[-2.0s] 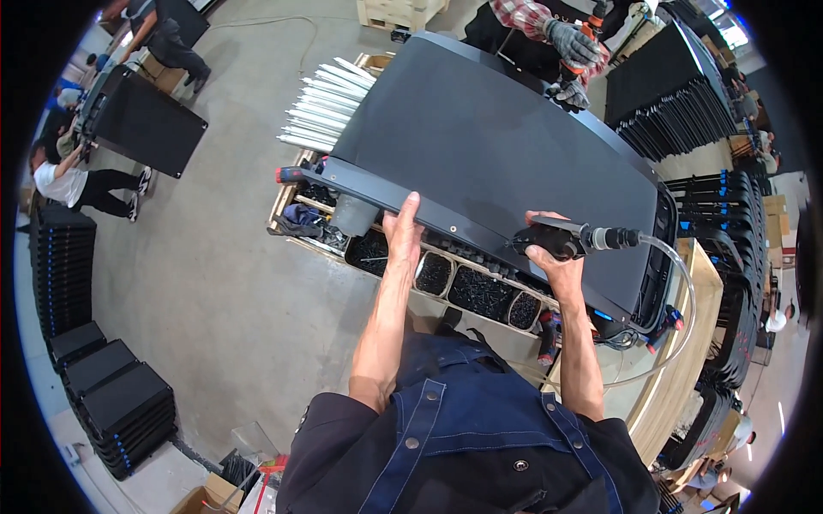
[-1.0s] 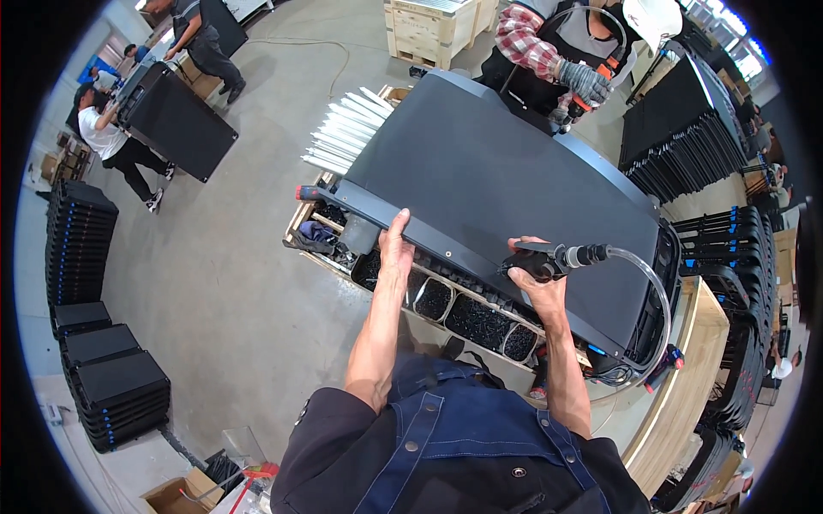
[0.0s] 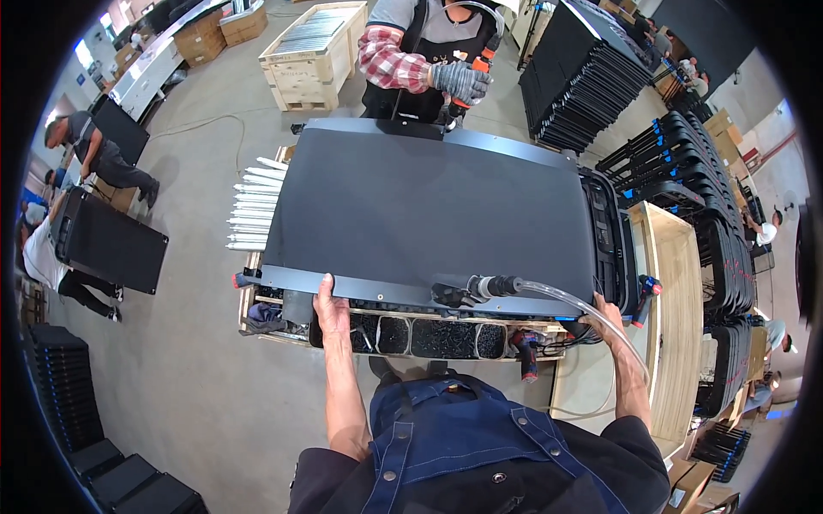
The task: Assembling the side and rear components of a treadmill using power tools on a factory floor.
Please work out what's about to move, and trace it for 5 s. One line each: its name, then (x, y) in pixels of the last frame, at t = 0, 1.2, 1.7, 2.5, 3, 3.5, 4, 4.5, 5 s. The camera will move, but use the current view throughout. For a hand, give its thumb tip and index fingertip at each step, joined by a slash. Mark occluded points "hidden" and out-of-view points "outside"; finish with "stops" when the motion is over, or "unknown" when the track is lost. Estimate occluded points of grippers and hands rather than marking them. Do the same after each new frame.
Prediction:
black pneumatic driver: (465, 292) (465, 292) (465, 292) (465, 292) (465, 292) (465, 292) (447, 270) (455, 275) (444, 276)
treadmill deck with black belt: (437, 216) (437, 214) (420, 222) stops
L-shaped metal socket wrench: (366, 339) (366, 339) (366, 339) (392, 404) (423, 359) (430, 396) (431, 339) stops
left hand: (328, 277)/(324, 267) (304, 285)/(320, 271) (357, 336)/(355, 326) (378, 363)/(385, 365) (430, 358)/(425, 352) (441, 351)/(435, 350) (433, 294)/(439, 293) stops
right hand: (581, 321)/(597, 292) (584, 320)/(599, 295) (423, 360)/(423, 352) (399, 343)/(398, 345) (444, 351)/(437, 351) (455, 346)/(453, 339) (431, 297)/(432, 242) (439, 294)/(444, 264) (428, 295)/(431, 257)

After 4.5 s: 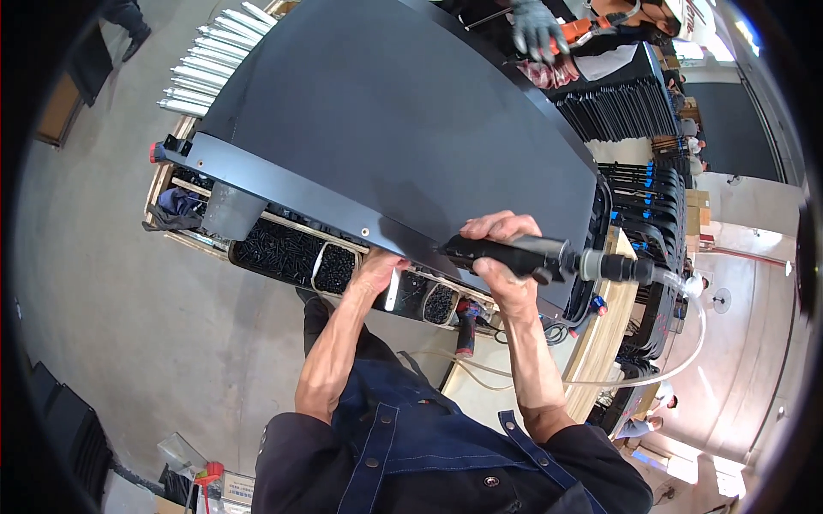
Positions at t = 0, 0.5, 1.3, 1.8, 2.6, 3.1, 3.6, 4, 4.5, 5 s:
black pneumatic driver: (517, 257) (505, 253) (570, 277) (578, 383) (544, 330) stops
orange pneumatic screwdriver: hidden hidden hidden hidden (539, 326) (536, 343) (532, 358) (567, 407) (579, 411) (575, 383)
L-shaped metal socket wrench: (392, 289) (390, 289) (274, 249) stops
handful of small black screws: hidden hidden hidden hidden hidden hidden (361, 282) (376, 287) (392, 301) (473, 343)
left hand: (412, 239)/(410, 234) (410, 242)/(409, 236) (391, 244)/(398, 242) (353, 219)/(359, 223) (363, 312)/(357, 313) (389, 289)/(383, 277) (365, 280)/(368, 274) (376, 277)/(379, 279) (397, 296)/(402, 287) (469, 340)/(476, 336)
right hand: (472, 268)/(493, 230) (460, 267)/(480, 214) (570, 263)/(588, 238) (577, 371)/(577, 377) (537, 365)/(525, 362) (484, 325)/(483, 324) (538, 358)/(533, 356) (584, 416)/(572, 398) (583, 407)/(594, 388) (583, 381)/(593, 363)

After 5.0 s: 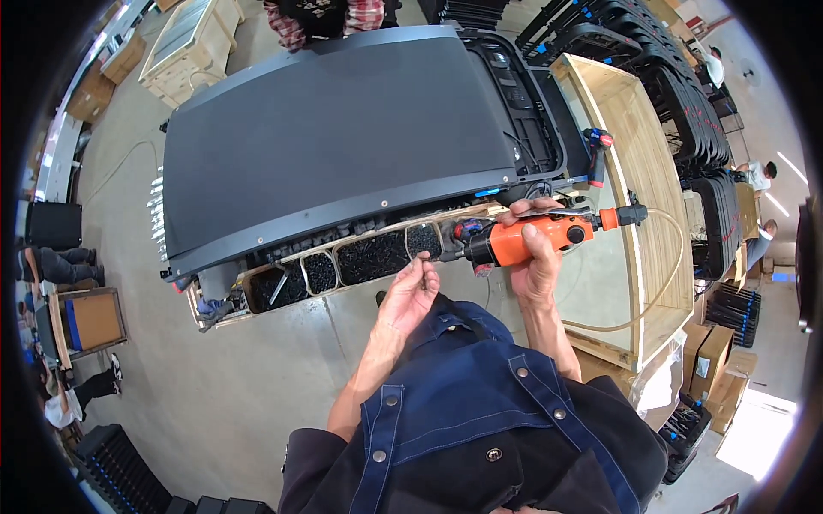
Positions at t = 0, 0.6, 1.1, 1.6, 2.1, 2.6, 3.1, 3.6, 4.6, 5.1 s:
orange pneumatic screwdriver: (535, 238) (589, 189) (545, 154) (556, 148) (551, 150) (560, 184) (484, 188) (419, 179) (422, 209) (376, 222)
handful of small black screws: (423, 261) (503, 198) (510, 207) (510, 223) (495, 220) (458, 217) (404, 212) (393, 263) (341, 275) (309, 269)
left hand: (415, 260)/(425, 253) (494, 194)/(503, 200) (503, 205)/(512, 208) (509, 223)/(516, 231) (488, 217)/(497, 217) (450, 219)/(460, 215) (394, 208)/(404, 216) (388, 256)/(397, 253) (332, 279)/(342, 270) (303, 270)/(307, 265)
right hand: (528, 231)/(540, 201) (561, 188)/(583, 165) (518, 157)/(523, 131) (525, 151)/(534, 131) (523, 153)/(529, 134) (556, 177)/(559, 154) (448, 187)/(470, 156) (379, 187)/(390, 159) (405, 206)/(412, 176) (353, 218)/(368, 188)

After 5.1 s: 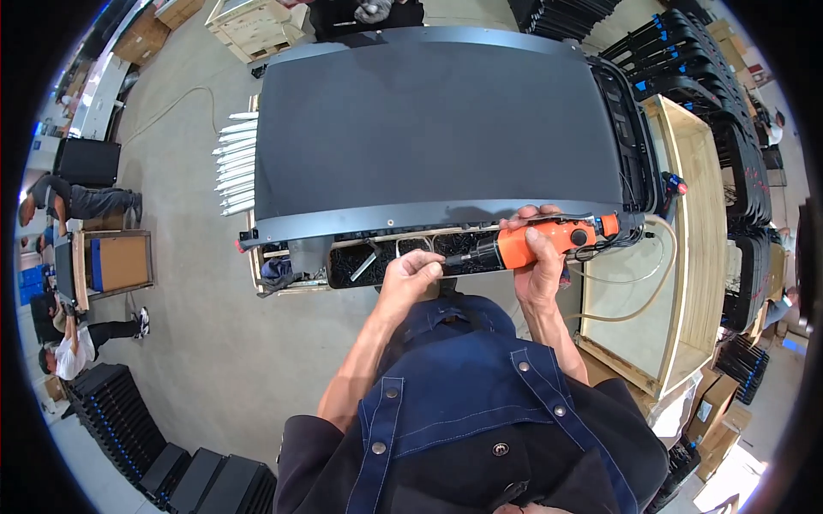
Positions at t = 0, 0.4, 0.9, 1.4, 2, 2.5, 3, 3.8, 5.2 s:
orange pneumatic screwdriver: (543, 240) (414, 227) (380, 211) (432, 250) (374, 243) (237, 244) (226, 231) (475, 290) (666, 249)
handful of small black screws: (440, 263) (402, 229) (391, 253) (380, 276) (337, 270) (289, 240) hidden hidden hidden
left hand: (435, 263)/(437, 259) (392, 221)/(406, 234) (383, 283)/(397, 275) (367, 273)/(386, 271) (321, 268)/(337, 266) (278, 234)/(297, 231) (309, 262)/(324, 269) (347, 266)/(362, 274) (654, 264)/(650, 268)
right hand: (530, 235)/(542, 208) (391, 223)/(410, 193) (371, 215)/(379, 184) (426, 251)/(443, 211) (384, 235)/(402, 201) (242, 244)/(246, 214) (235, 236)/(228, 214) (450, 279)/(475, 277) (687, 264)/(681, 256)

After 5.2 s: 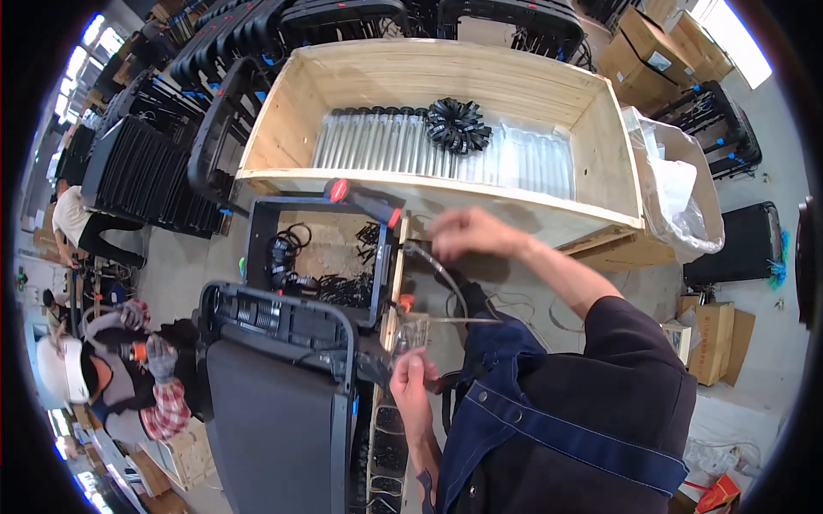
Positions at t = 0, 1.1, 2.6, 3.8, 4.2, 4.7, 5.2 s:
steel roller with black pulley: hidden (451, 174) (452, 394) (451, 323) (397, 337) (227, 363) (225, 384)
black rubber drive belt loop: hidden hidden (292, 227) (348, 346) (304, 339) (184, 287) hidden
left hand: (414, 359)/(423, 351) (435, 182)/(432, 182) (360, 378)/(366, 364) (363, 348)/(340, 340) (316, 342)/(296, 345) (207, 361)/(201, 363) (200, 383)/(187, 382)
right hand: (441, 243)/(432, 235) (470, 206)/(467, 198) (294, 238)/(298, 232) (365, 344)/(363, 328) (334, 347)/(284, 337) (174, 305)/(188, 286) (164, 366)/(187, 355)

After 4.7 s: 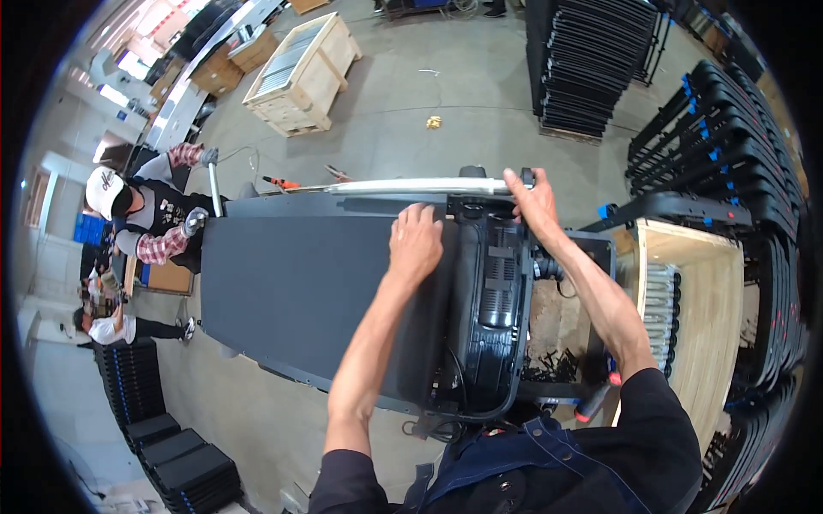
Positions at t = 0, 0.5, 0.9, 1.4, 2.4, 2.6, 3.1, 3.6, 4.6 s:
steel roller with black pulley: (418, 186) (395, 195) (421, 175) (407, 194) (469, 210) (472, 204) (421, 234) (441, 220) hidden
left hand: (437, 223)/(431, 210) (406, 216)/(403, 197) (394, 401)/(393, 397) (415, 412)/(411, 411) (446, 419)/(440, 420) (437, 427)/(428, 429) (403, 441)/(398, 441) (406, 432)/(392, 426) (378, 508)/(382, 506)
right hand: (506, 172)/(525, 175) (413, 151)/(433, 176) (381, 180)/(405, 175) (396, 200)/(418, 205) (480, 206)/(495, 218) (485, 193)/(494, 210) (442, 219)/(458, 227) (444, 232)/(448, 212) (394, 466)/(392, 451)

